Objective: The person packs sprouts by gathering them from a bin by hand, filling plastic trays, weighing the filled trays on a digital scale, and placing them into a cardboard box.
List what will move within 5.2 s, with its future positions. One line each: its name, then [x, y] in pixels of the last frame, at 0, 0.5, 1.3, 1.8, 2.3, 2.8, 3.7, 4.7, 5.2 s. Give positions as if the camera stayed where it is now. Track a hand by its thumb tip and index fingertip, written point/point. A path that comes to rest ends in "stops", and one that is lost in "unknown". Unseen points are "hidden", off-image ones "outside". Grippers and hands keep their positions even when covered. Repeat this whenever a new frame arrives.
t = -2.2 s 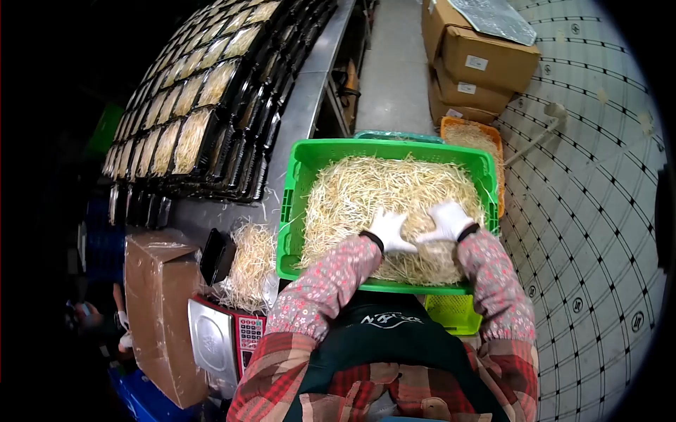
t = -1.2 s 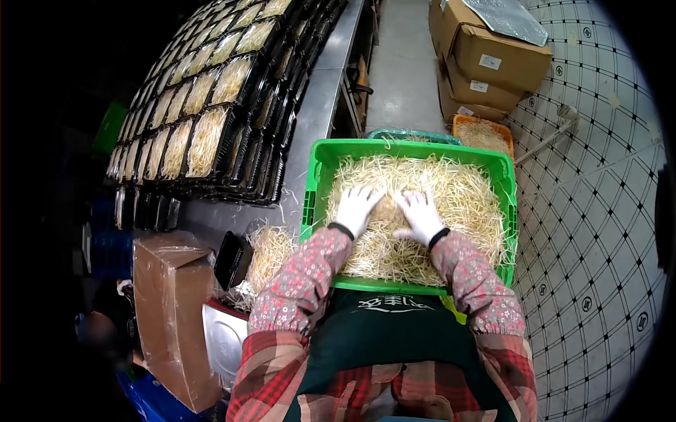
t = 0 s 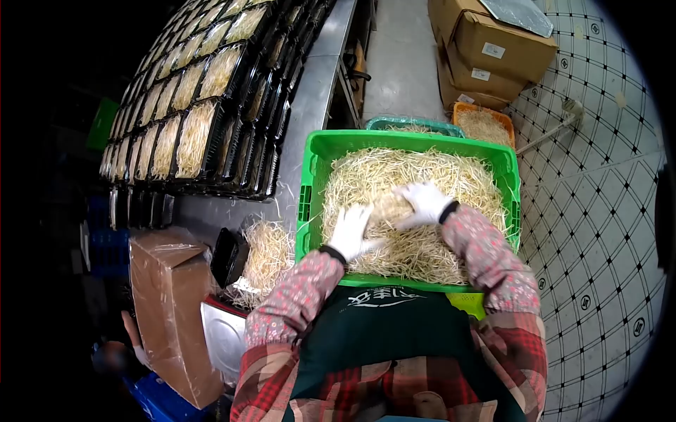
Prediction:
black plastic tray: [228, 256] [228, 256] [228, 256] [228, 256] [228, 256] [228, 256] [228, 256] [233, 268] [206, 302]
bunch of bean sprouts: hidden hidden hidden hidden hidden [389, 191] [355, 227] [372, 210] [238, 294]
left hand: [383, 243]/[370, 205] [377, 239]/[370, 208] [378, 227]/[374, 176] [361, 251]/[372, 223] [383, 212]/[376, 177] [374, 220]/[375, 185] [229, 240]/[232, 224] [218, 292]/[220, 290] [225, 300]/[195, 297]
right hand: [398, 231]/[395, 188] [417, 225]/[400, 192] [401, 230]/[394, 179] [413, 180]/[417, 157] [415, 202]/[409, 177] [409, 191]/[405, 166] [367, 245]/[371, 188] [385, 228]/[381, 181] [267, 268]/[257, 249]

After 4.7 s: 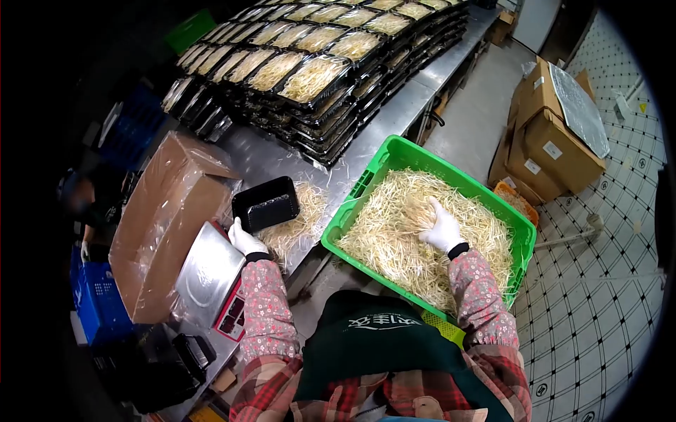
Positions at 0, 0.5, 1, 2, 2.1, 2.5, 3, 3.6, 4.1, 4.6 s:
black plastic tray: [265, 204] [246, 205] [197, 252] [186, 267] [186, 267] [196, 260] [198, 260] [200, 259] stops
bunch of bean sprouts: [417, 215] [281, 216] [193, 267] [186, 267] [186, 267] [199, 259] [204, 255] [204, 254] [206, 261] [206, 261]
left hand: [236, 217]/[237, 218] [262, 215]/[238, 194] [194, 270]/[175, 260] [162, 274]/[156, 267] [168, 282]/[156, 275] [215, 263]/[193, 247] [205, 257]/[189, 249] [198, 256]/[187, 247] [182, 298]/[174, 295] [198, 334]/[195, 329]
right hand: [420, 236]/[433, 198] [313, 213]/[315, 192] [203, 276]/[191, 263] [228, 308]/[214, 304] [239, 281]/[228, 277] [200, 263]/[189, 240] [173, 253]/[173, 233] [211, 205]/[213, 203] [215, 215]/[218, 218] [207, 206]/[202, 197]

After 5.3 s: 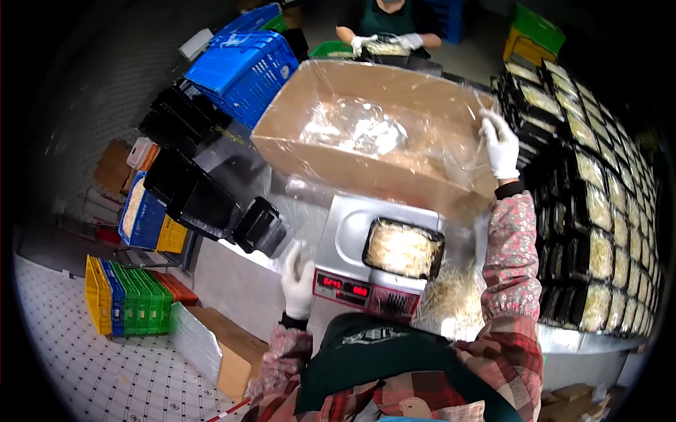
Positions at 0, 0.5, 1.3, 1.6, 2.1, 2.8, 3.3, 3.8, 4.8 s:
black plastic tray: [402, 250] [402, 250] [403, 248] [409, 250] [489, 260] [517, 185] stops
black plastic tray: hidden hidden hidden hidden hidden hidden [254, 222] [304, 180] [491, 294]
bunch of bean sprouts: [401, 250] [401, 250] [402, 249] [407, 251] [490, 260] [518, 181] stops
clear plastic lid: [467, 156] [405, 245] [403, 247] [410, 249] [491, 258] [518, 180] stops
left hand: [310, 263]/[299, 243] [374, 242]/[374, 235] [369, 241]/[366, 235] [375, 265]/[368, 265] [471, 262]/[472, 231] [342, 265]/[332, 247] [266, 241]/[262, 235] [308, 203]/[301, 197] outside
right hand: [483, 122]/[483, 112] [440, 253]/[435, 241] [437, 261]/[443, 265] [434, 276]/[442, 277] [513, 256]/[519, 250] [523, 195]/[511, 198] [497, 263]/[495, 257] [438, 330]/[437, 325] outside

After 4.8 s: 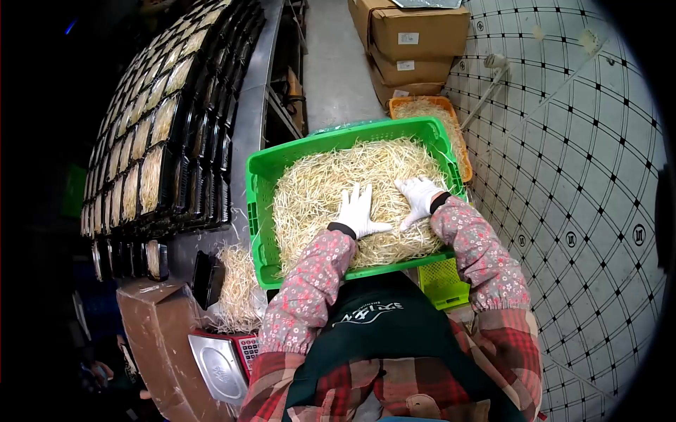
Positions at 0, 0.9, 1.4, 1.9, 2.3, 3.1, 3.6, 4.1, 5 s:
left hand: [389, 228]/[364, 186] [357, 196]/[349, 165] [332, 281]/[334, 258] [338, 273]/[338, 248] [330, 193]/[312, 171] [316, 257]/[319, 229] [335, 224]/[319, 182] [320, 237]/[322, 213] [321, 230]/[324, 194]
right hand: [404, 232]/[399, 182] [380, 192]/[371, 163] [383, 263]/[375, 241] [404, 248]/[391, 230] [337, 189]/[339, 160] [369, 185]/[359, 158] [358, 222]/[346, 179] [334, 194]/[333, 171] [366, 176]/[366, 164]

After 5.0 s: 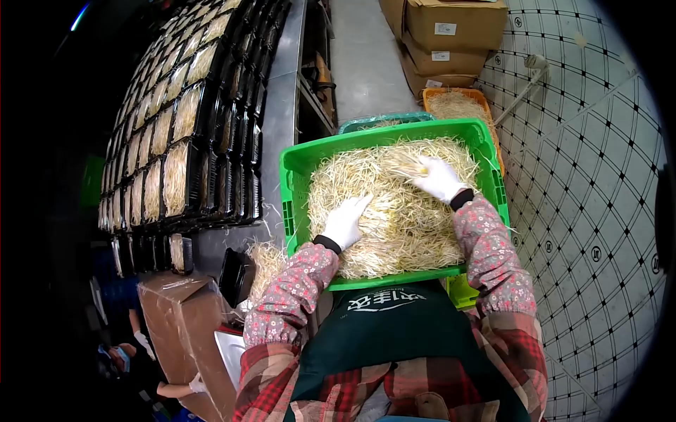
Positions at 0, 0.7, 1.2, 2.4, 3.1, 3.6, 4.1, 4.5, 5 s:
black plastic tray: [237, 277] [237, 277] [237, 277] [245, 293] [235, 373] [235, 370] [226, 385] [228, 383] [229, 371]
bunch of bean sprouts: [378, 213] [354, 227] [373, 198] [240, 307] [234, 381] [233, 370] [226, 385] [226, 383] [228, 369]
left hand: [361, 232]/[366, 196] [301, 218]/[306, 203] [213, 296]/[205, 300] [239, 296]/[211, 291] [238, 377]/[223, 375] [236, 374]/[224, 372] [226, 409]/[219, 406] [226, 378]/[213, 383] [231, 381]/[221, 375]
right hand: [413, 181]/[412, 168] [365, 252]/[369, 188] [381, 221]/[390, 164] [246, 286]/[230, 275] [248, 382]/[228, 378] [234, 349]/[227, 349] [224, 317]/[222, 312] [239, 381]/[207, 379] [222, 352]/[221, 348]

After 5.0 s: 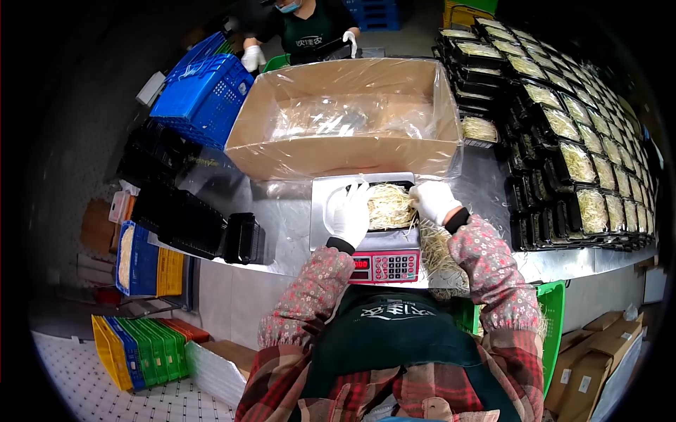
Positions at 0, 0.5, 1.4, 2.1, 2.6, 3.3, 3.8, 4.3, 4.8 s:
clear plastic lid: hidden hidden hidden hidden hidden [347, 123] [352, 103] [406, 123] [419, 146]
left hand: [364, 202]/[371, 187] [367, 202]/[363, 178] [328, 210]/[324, 194] [377, 203]/[378, 189] [379, 204]/[378, 192] [305, 218]/[295, 209] [292, 238]/[285, 229] [302, 236]/[299, 225] [296, 225]/[297, 214]
right hand: [412, 202]/[415, 200] [447, 232]/[453, 188] [439, 241]/[450, 214] [379, 197]/[384, 183] [391, 221]/[396, 221] [351, 111]/[363, 102] [362, 91]/[365, 78] [421, 137]/[422, 135] [423, 134]/[422, 134]

